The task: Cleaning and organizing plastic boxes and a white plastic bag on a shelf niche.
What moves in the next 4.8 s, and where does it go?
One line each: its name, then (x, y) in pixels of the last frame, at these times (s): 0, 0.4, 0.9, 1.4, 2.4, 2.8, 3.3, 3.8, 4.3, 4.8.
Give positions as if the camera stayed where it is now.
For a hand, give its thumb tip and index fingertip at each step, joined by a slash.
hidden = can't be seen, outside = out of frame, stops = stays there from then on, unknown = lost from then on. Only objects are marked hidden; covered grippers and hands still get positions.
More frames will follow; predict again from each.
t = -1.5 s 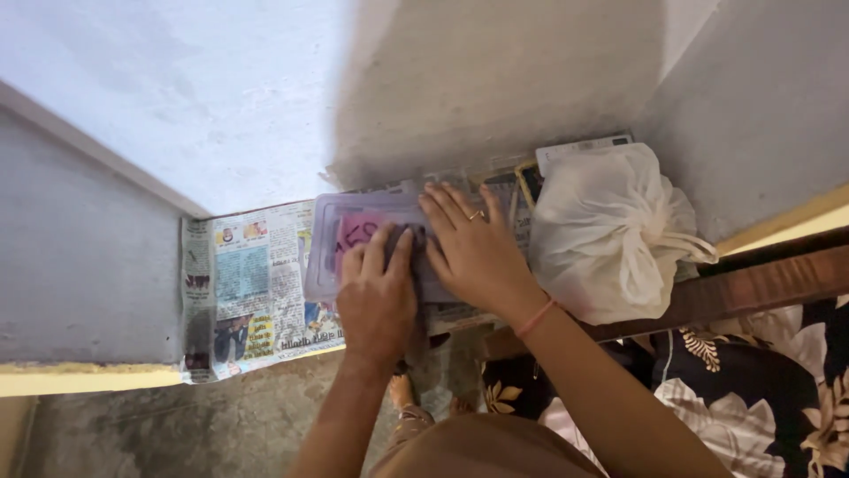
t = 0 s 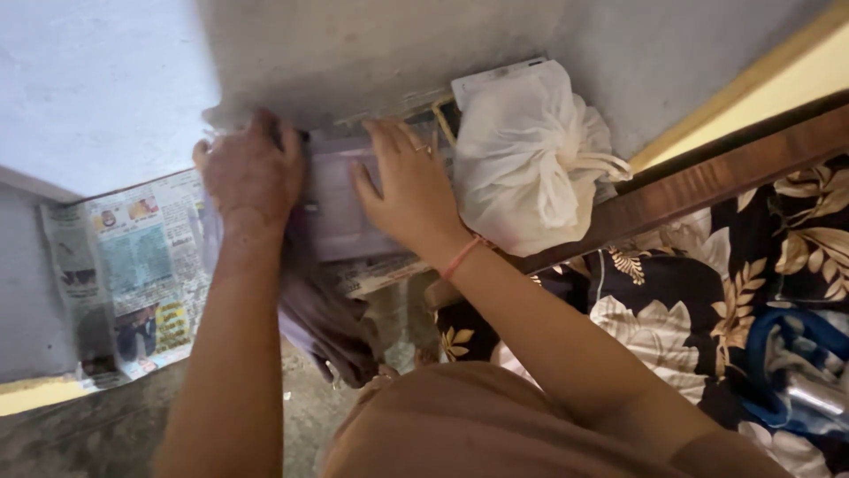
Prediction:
translucent purple plastic box marked 150: (325, 202) (324, 200) (335, 183) (332, 178) (334, 191) (340, 196) (321, 201) (320, 195) stops
dark grey dusting cloth: (312, 285) (294, 259) (289, 269) (288, 262) (333, 296) (389, 266) (376, 281) (329, 277) (265, 327) (279, 283)
left hand: (293, 123)/(280, 129) (305, 128)/(296, 123) (216, 184)/(184, 162) (234, 194)/(218, 178) (287, 266)/(274, 213) (358, 257)/(347, 203) (383, 172)/(374, 121) (302, 238)/(298, 207) (197, 267)/(166, 248) (282, 260)/(219, 217)
right hand: (360, 165)/(370, 119) (365, 163)/(374, 126) (327, 213)/(334, 137) (337, 246)/(327, 139) (349, 178)/(340, 151) (371, 149)/(363, 150) (392, 146)/(402, 87) (319, 234)/(323, 150) (348, 258)/(306, 155) (338, 257)/(285, 175)

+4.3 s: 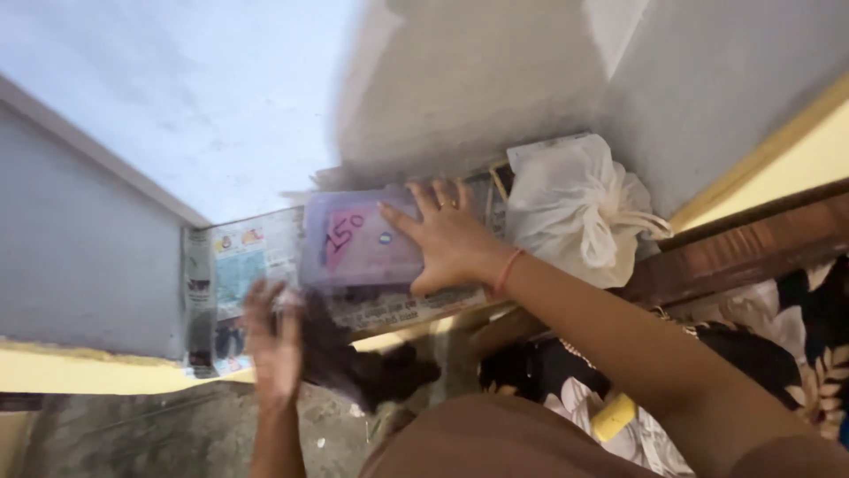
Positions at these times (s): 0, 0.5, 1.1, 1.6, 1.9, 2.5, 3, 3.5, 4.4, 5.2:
translucent purple plastic box marked 150: (391, 238) (387, 237) (386, 240) (214, 306) hidden hidden hidden hidden hidden hidden
dark grey dusting cloth: (338, 356) (349, 317) (355, 377) outside outside hidden hidden hidden hidden hidden
left hand: (288, 298)/(262, 282) (352, 296)/(303, 256) (335, 320)/(324, 286) outside/(110, 467) unknown
right hand: (418, 294)/(386, 205) (408, 294)/(369, 221) (401, 306)/(359, 270) (255, 392)/(143, 408) unknown

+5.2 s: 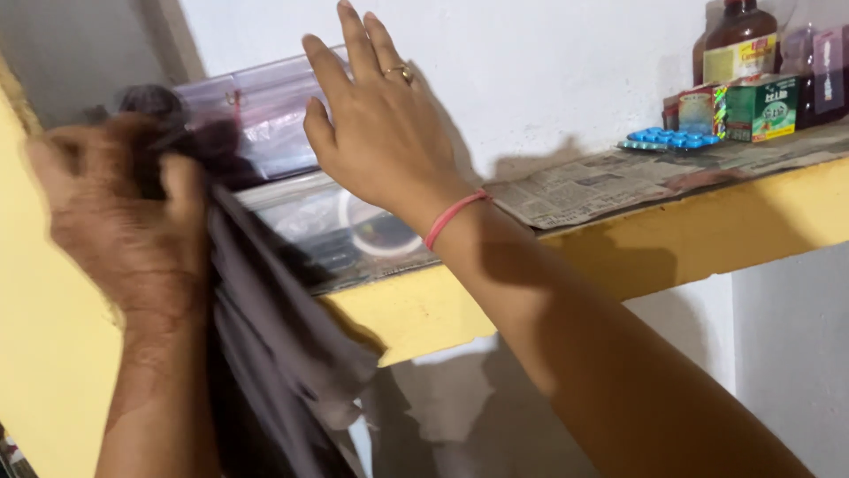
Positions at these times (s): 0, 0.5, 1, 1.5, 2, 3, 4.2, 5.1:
dark grey dusting cloth: (272, 319) (307, 307) (298, 305) (281, 309) (289, 329) (289, 311) (310, 351) outside
left hand: (180, 173)/(169, 141) (226, 183)/(217, 145) (222, 207)/(210, 167) (211, 200)/(189, 165) (215, 224)/(180, 179) (262, 253)/(239, 220) (266, 329)/(266, 279) outside
right hand: (316, 101)/(316, 38) (313, 130)/(321, 45) (307, 189)/(314, 157) (319, 187)/(321, 165) (345, 165)/(332, 161) (369, 202)/(349, 146) (370, 293)/(355, 244) outside/(650, 450)

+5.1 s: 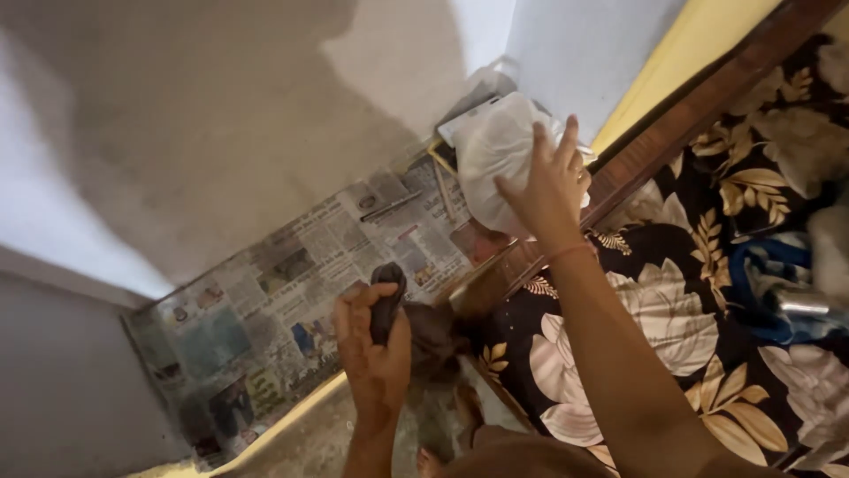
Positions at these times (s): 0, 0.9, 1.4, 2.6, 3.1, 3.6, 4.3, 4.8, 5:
dark grey dusting cloth: (418, 332) (365, 348) (364, 358) (349, 377) (353, 400) (362, 429) (357, 404) (339, 400) (324, 403)
white plastic bag: (511, 162) (334, 298) (345, 307) (346, 313) (337, 325) (335, 352) (367, 325) (356, 310) (351, 302)
left hand: (397, 309)/(392, 292) (321, 312)/(297, 293) (353, 356)/(320, 338) (327, 352)/(291, 334) (331, 383)/(297, 368) (336, 366)/(278, 342) (299, 370)/(286, 372) (268, 362)/(271, 344) (228, 380)/(236, 373)
right hand: (500, 183)/(535, 130) (367, 328)/(344, 312) (375, 320)/(360, 310) (366, 322)/(350, 308) (366, 314)/(349, 301) (361, 326)/(308, 303) (400, 270)/(375, 260) (367, 211)/(372, 195) (366, 114)/(372, 120)

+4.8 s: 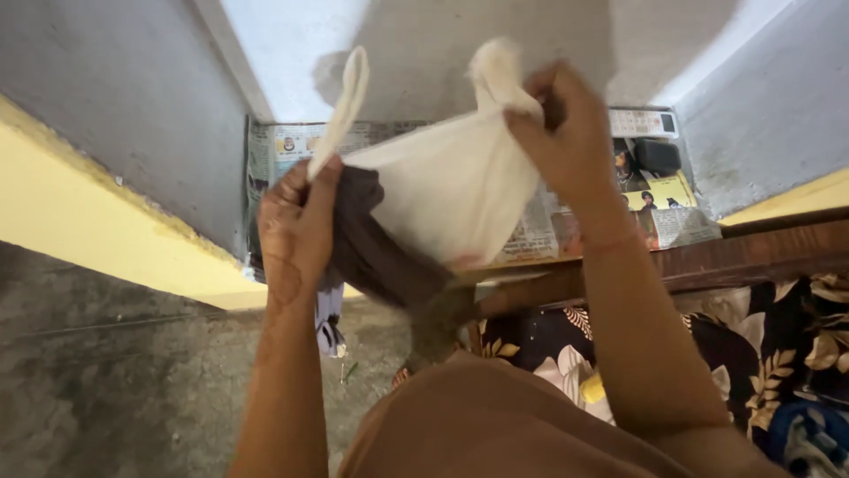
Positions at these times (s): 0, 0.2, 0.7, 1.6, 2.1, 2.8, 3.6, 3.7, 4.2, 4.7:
dark grey dusting cloth: (371, 252) (353, 248) (342, 266) (363, 292) (353, 307) (342, 311) (357, 295) (361, 308) (348, 290) (400, 294)
white plastic bag: (444, 186) (438, 182) (408, 173) (386, 187) (390, 191) (395, 216) (414, 183) (418, 183) (403, 190) (427, 170)
left hand: (345, 174)/(350, 166) (300, 165)/(303, 168) (312, 181)/(307, 189) (372, 219)/(365, 200) (332, 257)/(338, 226) (338, 270)/(322, 240) (367, 222)/(360, 193) (401, 218)/(407, 194) (347, 227)/(356, 177) (427, 232)/(414, 158)
right hand: (512, 114)/(526, 105) (603, 19)/(607, 26) (394, 187)/(373, 142) (395, 215)/(381, 191) (434, 205)/(457, 134) (430, 231)/(432, 200) (500, 234)/(548, 149) (492, 260)/(538, 166) (501, 232)/(506, 168) (438, 226)/(430, 154)

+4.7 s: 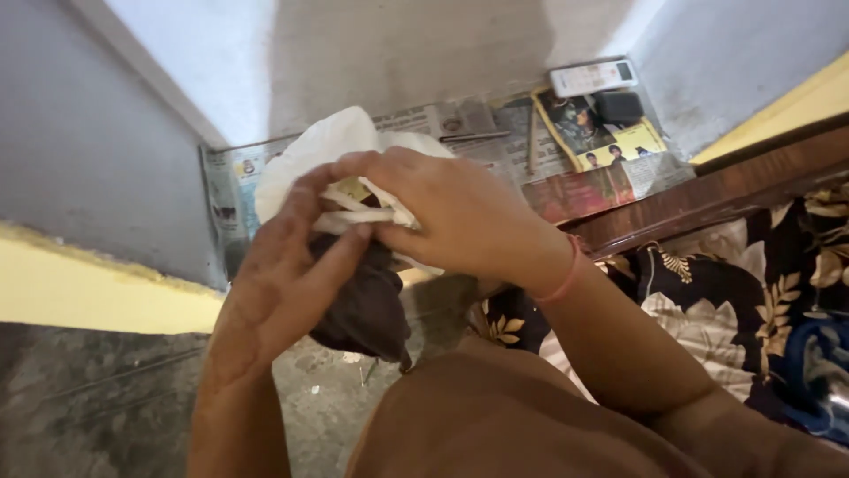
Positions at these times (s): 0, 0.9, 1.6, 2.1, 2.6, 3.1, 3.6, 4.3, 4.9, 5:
dark grey dusting cloth: (361, 305) (374, 291) (387, 330) (369, 332) (364, 315) (351, 313) (374, 304) (379, 306) (350, 304) (346, 315)
white plastic bag: (345, 179) (426, 232) (432, 253) (425, 256) (417, 234) (409, 230) (411, 234) (418, 230) (388, 215) (383, 216)
left hand: (368, 238)/(335, 170) (377, 212)/(361, 180) (361, 235)/(366, 198) (374, 267)/(381, 244) (337, 203)/(346, 192) (346, 219)/(364, 215) (357, 222)/(355, 191) (364, 219)/(360, 187) (309, 232)/(304, 221) (306, 239)/(313, 232)
right hand: (371, 231)/(340, 163) (373, 180)/(350, 139) (344, 209)/(331, 204) (333, 214)/(272, 149) (363, 267)/(339, 124) (387, 194)/(342, 144) (370, 225)/(343, 189) (380, 182)/(363, 181) (434, 113)/(425, 106) (443, 117)/(432, 111)

